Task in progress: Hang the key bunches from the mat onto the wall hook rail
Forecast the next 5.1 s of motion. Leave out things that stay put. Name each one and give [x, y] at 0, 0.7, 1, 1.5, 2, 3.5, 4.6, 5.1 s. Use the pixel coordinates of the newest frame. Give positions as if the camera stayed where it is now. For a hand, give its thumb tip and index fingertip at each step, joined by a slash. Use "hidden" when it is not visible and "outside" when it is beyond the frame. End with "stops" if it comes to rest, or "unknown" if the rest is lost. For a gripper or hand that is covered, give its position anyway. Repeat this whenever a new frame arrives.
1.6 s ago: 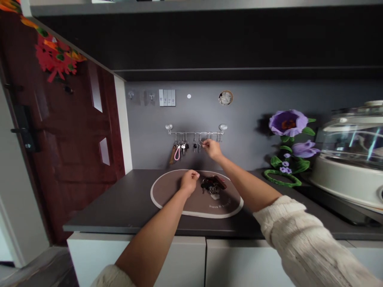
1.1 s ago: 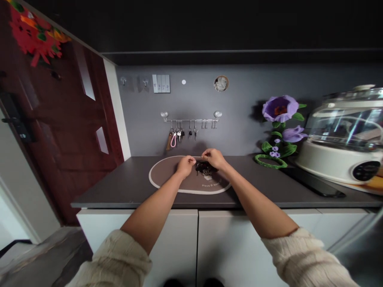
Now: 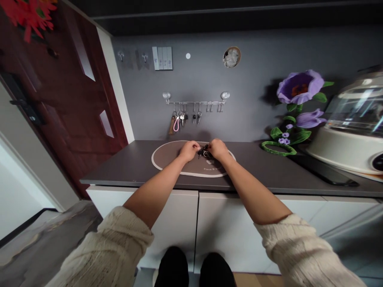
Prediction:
key bunch with red tag: [205, 150] [205, 149] [207, 148] [206, 142] [206, 137] [201, 143] [208, 118] [208, 122]
left hand: [199, 148]/[200, 149] [198, 147]/[200, 148] [198, 147]/[200, 148] [202, 145]/[202, 143] [205, 146]/[205, 144] [197, 134]/[198, 135] [198, 140]/[199, 144] [198, 140]/[199, 144]
right hand: [208, 149]/[209, 148] [208, 149]/[209, 150] [208, 144]/[207, 146] [208, 132]/[209, 136] [209, 129]/[209, 133] [204, 132]/[204, 135] [210, 110]/[209, 113] [210, 114]/[209, 116]

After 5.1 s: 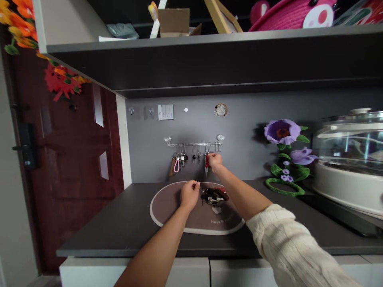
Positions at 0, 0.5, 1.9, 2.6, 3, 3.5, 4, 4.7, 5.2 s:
black and silver key bunch: [214, 198] [214, 198] [208, 197] [211, 194] [208, 194] [207, 194] [213, 190] [213, 164] [212, 163]
left hand: [199, 182]/[200, 186] [199, 183]/[200, 187] [201, 191]/[202, 191] [207, 192]/[208, 192] [203, 187]/[205, 189] stops

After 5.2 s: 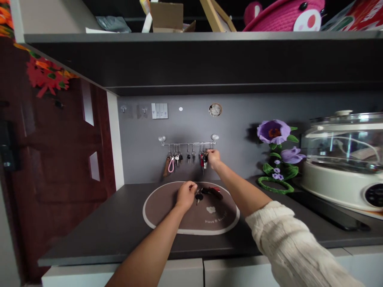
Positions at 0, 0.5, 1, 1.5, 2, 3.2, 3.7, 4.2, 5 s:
black keys with brown strap: [202, 193] [202, 193] [202, 193] [202, 193] [199, 195] [195, 192] [201, 183] [207, 170] [210, 161]
left hand: [195, 186]/[197, 188] [194, 185]/[196, 187] [194, 186]/[196, 187] [194, 190]/[196, 190] [195, 191]/[197, 190] [194, 180]/[194, 180] [194, 180]/[195, 180] [197, 185]/[198, 186] [196, 184]/[198, 187]

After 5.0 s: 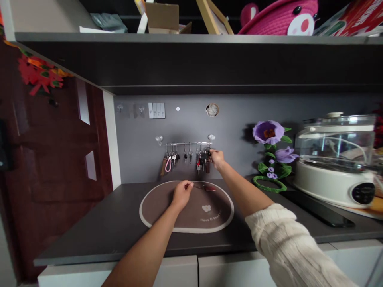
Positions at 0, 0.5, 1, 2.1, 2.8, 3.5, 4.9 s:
key ring with dark red fob: [209, 188] [209, 188] [209, 188] [205, 187] [199, 189] [195, 190] [212, 156]
right hand: [209, 153]/[210, 152] [208, 154]/[210, 156] [210, 156]/[210, 156] [205, 187]/[203, 186] [201, 185]/[201, 189] [197, 184]/[197, 185] [212, 151]/[213, 152]

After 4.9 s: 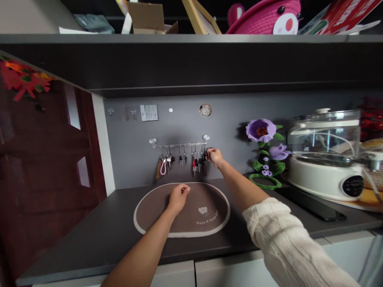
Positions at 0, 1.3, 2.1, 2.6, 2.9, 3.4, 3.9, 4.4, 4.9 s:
key bunch with red tag: [194, 163] [194, 163] [194, 163] [194, 163] [192, 159] [189, 160] [193, 153] [192, 174] hidden
black keys with brown strap: [202, 163] [202, 163] [202, 163] [202, 163] [199, 157] [200, 156] [202, 144] [199, 160] [192, 195]
key ring with dark red fob: [207, 156] [204, 159] [204, 159] [204, 159] [203, 155] [203, 154] [201, 163] [199, 172] [196, 182]
key bunch with pink loop: [163, 167] [163, 167] [163, 167] [163, 162] [165, 160] [164, 158] [170, 160] [164, 177] [163, 200]
key with tan leather strap: [159, 168] [159, 168] [159, 168] [158, 163] [162, 160] hidden hidden hidden hidden
silver keys with black fob: [170, 160] [170, 160] [170, 160] [170, 160] [170, 159] [168, 158] [167, 148] [169, 165] [168, 206]
left hand: [189, 188]/[190, 190] [181, 199]/[168, 171] [170, 197]/[153, 176] [169, 165]/[155, 159] [177, 158]/[165, 157] [174, 156]/[165, 156] [172, 150]/[165, 149] [175, 171]/[170, 161] [168, 190]/[168, 184]
right hand: [207, 151]/[208, 153] [194, 193]/[201, 170] [194, 199]/[200, 174] [199, 161]/[213, 153] [189, 157]/[208, 153] [190, 156]/[208, 151] [195, 145]/[206, 139] [190, 165]/[197, 155] [184, 175]/[194, 178]

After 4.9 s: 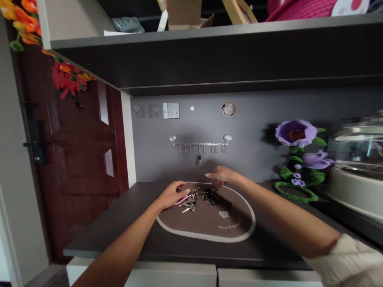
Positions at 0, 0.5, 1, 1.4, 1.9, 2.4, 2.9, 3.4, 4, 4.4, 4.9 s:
small black-headed key: [199, 158] [200, 154] [201, 143] [201, 190] hidden hidden hidden hidden hidden hidden hidden
left hand: [188, 190]/[187, 184] [187, 196]/[187, 198] [185, 194]/[185, 196] [182, 193]/[184, 193] [196, 178]/[188, 186] [177, 179]/[174, 202] [173, 171]/[170, 191] [183, 186]/[185, 186] [184, 194]/[189, 194] [182, 189]/[186, 188] [182, 184]/[184, 181]
right hand: [204, 176]/[214, 180] [197, 155]/[197, 156] [200, 146]/[200, 146] [200, 187]/[201, 186] [209, 189]/[211, 192] [226, 178]/[231, 203] [220, 172]/[220, 194] [195, 175]/[195, 175] [196, 183]/[193, 182] [194, 184]/[191, 183] [184, 189]/[185, 188]

